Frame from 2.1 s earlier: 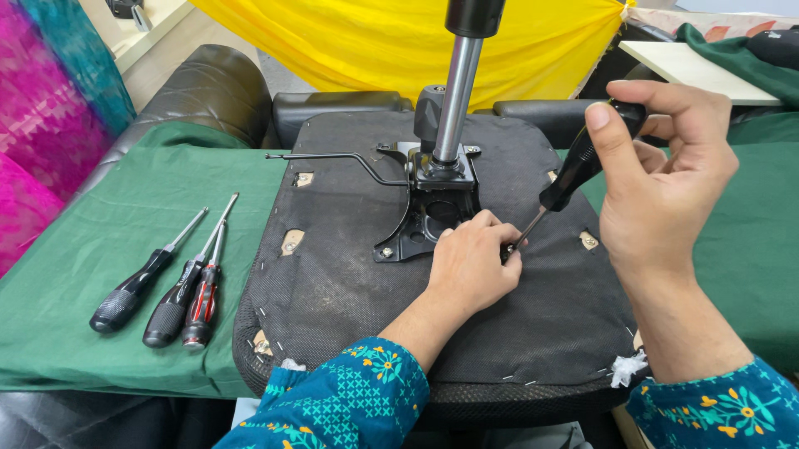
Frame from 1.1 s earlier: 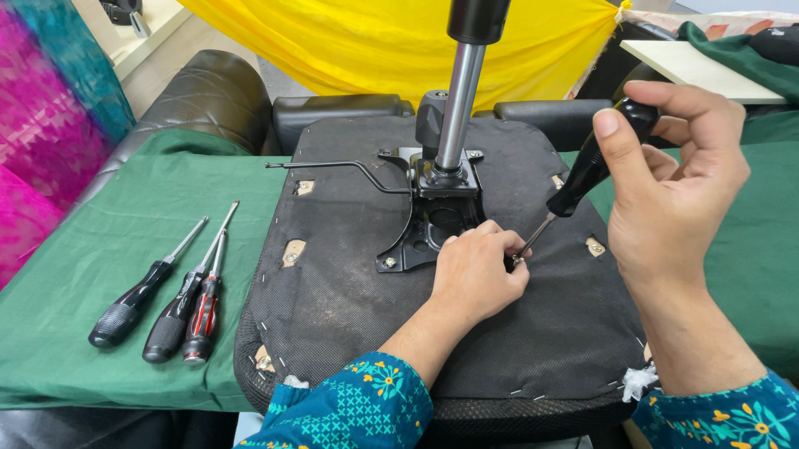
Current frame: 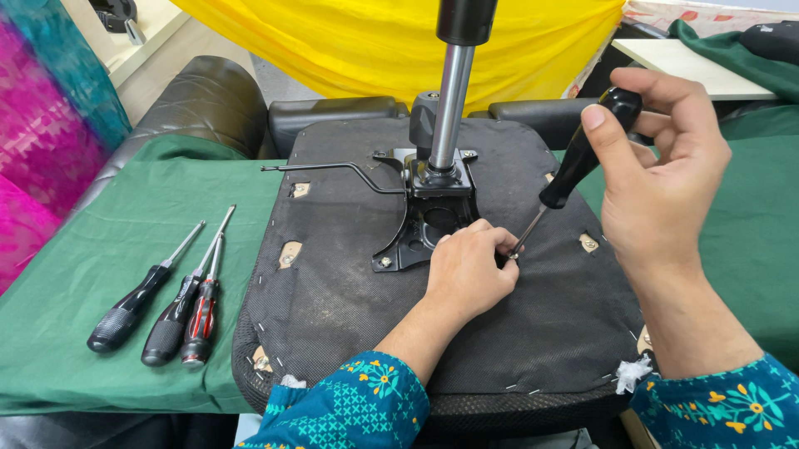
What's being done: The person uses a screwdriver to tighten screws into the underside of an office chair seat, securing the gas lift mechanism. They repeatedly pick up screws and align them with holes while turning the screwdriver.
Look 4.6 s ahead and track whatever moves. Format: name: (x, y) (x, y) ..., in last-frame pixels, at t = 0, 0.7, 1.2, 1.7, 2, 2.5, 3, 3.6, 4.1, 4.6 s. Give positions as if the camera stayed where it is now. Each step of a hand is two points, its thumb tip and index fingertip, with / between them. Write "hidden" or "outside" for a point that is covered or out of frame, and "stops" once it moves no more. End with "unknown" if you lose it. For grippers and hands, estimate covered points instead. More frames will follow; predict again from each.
black-handled screwdriver: (571, 172) (578, 167) (578, 169) (583, 173) (582, 174) (584, 174) (647, 130) (546, 219) (563, 234) (566, 250)
left hand: (511, 263)/(514, 252) (522, 263)/(511, 253) (518, 261)/(510, 256) (515, 261)/(513, 255) (521, 258)/(505, 255) (518, 265)/(512, 250) (523, 262)/(508, 253) (519, 267)/(513, 249) (522, 252)/(506, 246) (519, 249)/(511, 240)
right hand: (593, 110)/(621, 75) (620, 110)/(645, 68) (618, 102)/(631, 71) (619, 110)/(633, 87) (628, 95)/(630, 65) (621, 104)/(634, 66) (703, 102)/(776, 87) (575, 223)/(569, 205) (581, 233)/(561, 217) (535, 230)/(531, 245)

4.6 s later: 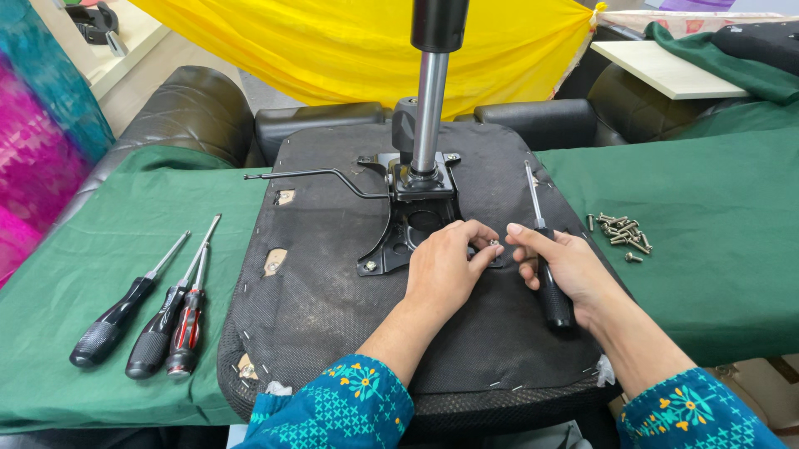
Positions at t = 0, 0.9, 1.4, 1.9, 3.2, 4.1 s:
black-handled screwdriver: (546, 249) (550, 241) (625, 229) (614, 233) (301, 186) (276, 180)
silver screw: (494, 243) (503, 234) (600, 241) hidden hidden hidden
left hand: (499, 250)/(491, 241) (492, 248)/(487, 225) (485, 248)/(485, 242) (485, 250)/(485, 243) (282, 272)/(257, 244) (276, 266)/(268, 247)
right hand: (515, 231)/(512, 246) (512, 239)/(512, 240) (601, 246)/(607, 236) (596, 243)/(596, 233) (300, 174)/(312, 119) (268, 164)/(264, 99)

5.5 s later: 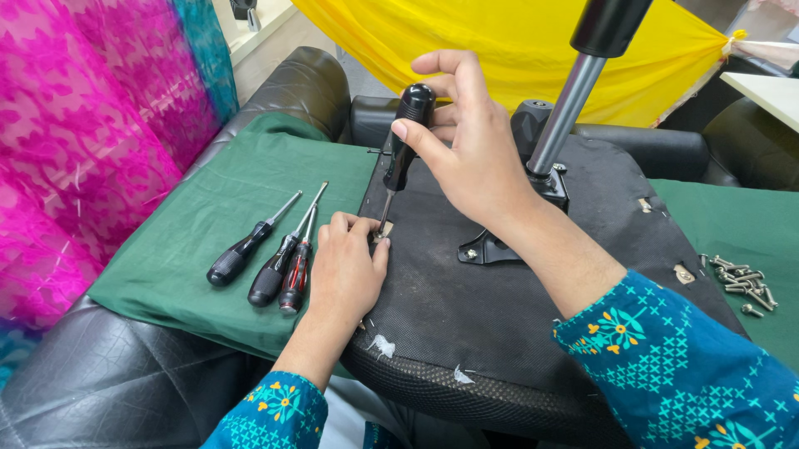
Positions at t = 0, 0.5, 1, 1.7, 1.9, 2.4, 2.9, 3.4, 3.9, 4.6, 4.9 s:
black-handled screwdriver: (401, 158) (390, 155) (390, 160) (385, 165) (386, 162) (393, 153) (405, 153) (407, 152) (403, 153) stops
left hand: (385, 243)/(377, 227) (385, 243)/(373, 225) (385, 243)/(373, 227) (383, 242)/(372, 228) (384, 240)/(372, 227) (385, 235)/(373, 226) (394, 228)/(373, 225) (392, 227)/(373, 226) (386, 229)/(380, 220) (383, 234)/(384, 219) (379, 240)/(381, 228)
right hand: (397, 125)/(421, 69) (390, 102)/(396, 66) (390, 107)/(389, 76) (374, 123)/(383, 92) (373, 115)/(380, 94) (378, 115)/(385, 83) (401, 113)/(402, 88) (403, 116)/(400, 82) (404, 110)/(400, 81) (397, 118)/(401, 93) (405, 114)/(391, 78)

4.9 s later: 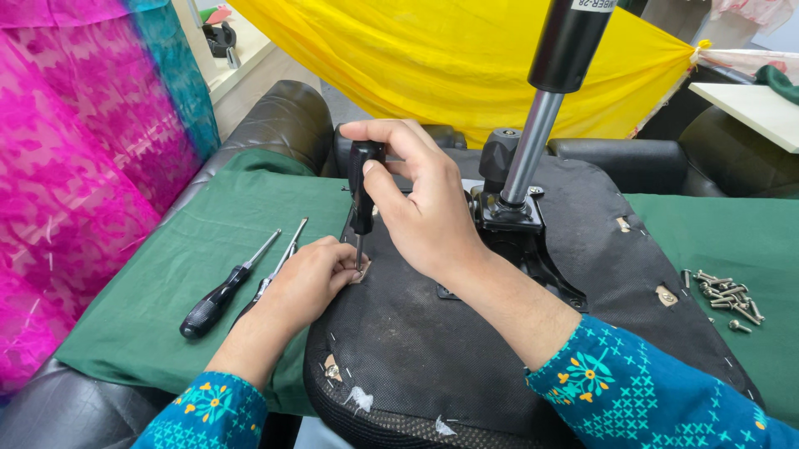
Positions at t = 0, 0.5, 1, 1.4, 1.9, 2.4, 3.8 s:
right hand: (363, 163)/(347, 129) (349, 158)/(347, 130) (349, 166)/(344, 136) (355, 157)/(345, 126) (365, 162)/(351, 127) (364, 162)/(355, 130) (365, 171)/(370, 147)

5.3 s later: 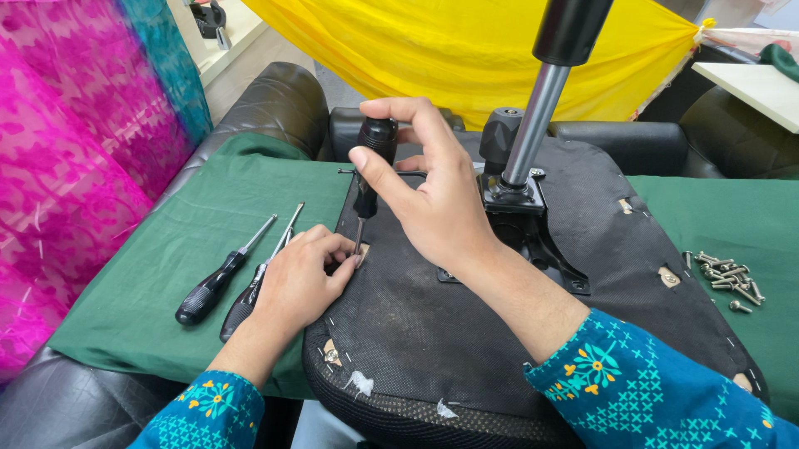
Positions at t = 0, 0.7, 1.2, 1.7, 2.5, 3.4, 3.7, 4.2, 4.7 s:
black-handled screwdriver: (367, 192) (370, 194) (374, 197) (436, 184) (424, 240) (482, 246) (548, 249) (677, 245) (734, 266)
silver screw: (356, 256) (355, 257) (354, 256) (352, 260) (358, 255) (443, 252) (500, 251) (633, 254) hidden
left hand: (355, 263)/(352, 256) (364, 267)/(345, 251) (359, 267)/(355, 252) (356, 263)/(350, 257) (361, 257)/(347, 255) (452, 265)/(442, 248) (516, 277)/(499, 237) (655, 319)/(647, 245) (703, 317)/(696, 240)
right hand: (362, 158)/(372, 110) (370, 153)/(374, 124) (363, 158)/(384, 121) (456, 199)/(456, 184) (430, 261)/(405, 241) (453, 245)/(448, 260) (510, 255)/(503, 249) (633, 254)/(637, 254) (711, 286)/(719, 281)

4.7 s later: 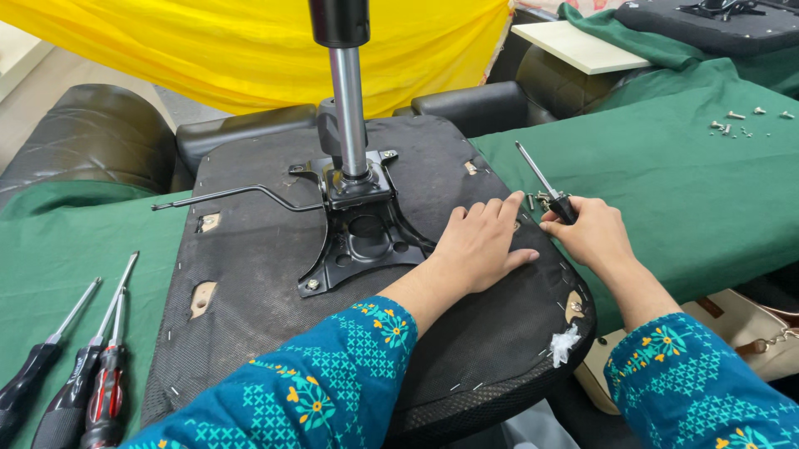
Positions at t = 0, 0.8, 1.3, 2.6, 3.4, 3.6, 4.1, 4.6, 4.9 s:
black-handled screwdriver: (558, 203) (554, 207) (542, 156) (556, 145) (554, 150) (559, 154) (554, 152) (553, 151) (557, 146)
left hand: (536, 258)/(517, 192) (528, 246)/(516, 204) (525, 234)/(525, 223) (515, 226)/(510, 220) stops
right hand: (546, 225)/(552, 218) (544, 226)/(551, 220) (555, 166)/(572, 124) (556, 121)/(593, 46) (576, 93)/(580, 67) (571, 80)/(586, 71) (568, 87)/(582, 76) (571, 94)/(583, 79) (587, 83)/(592, 68)

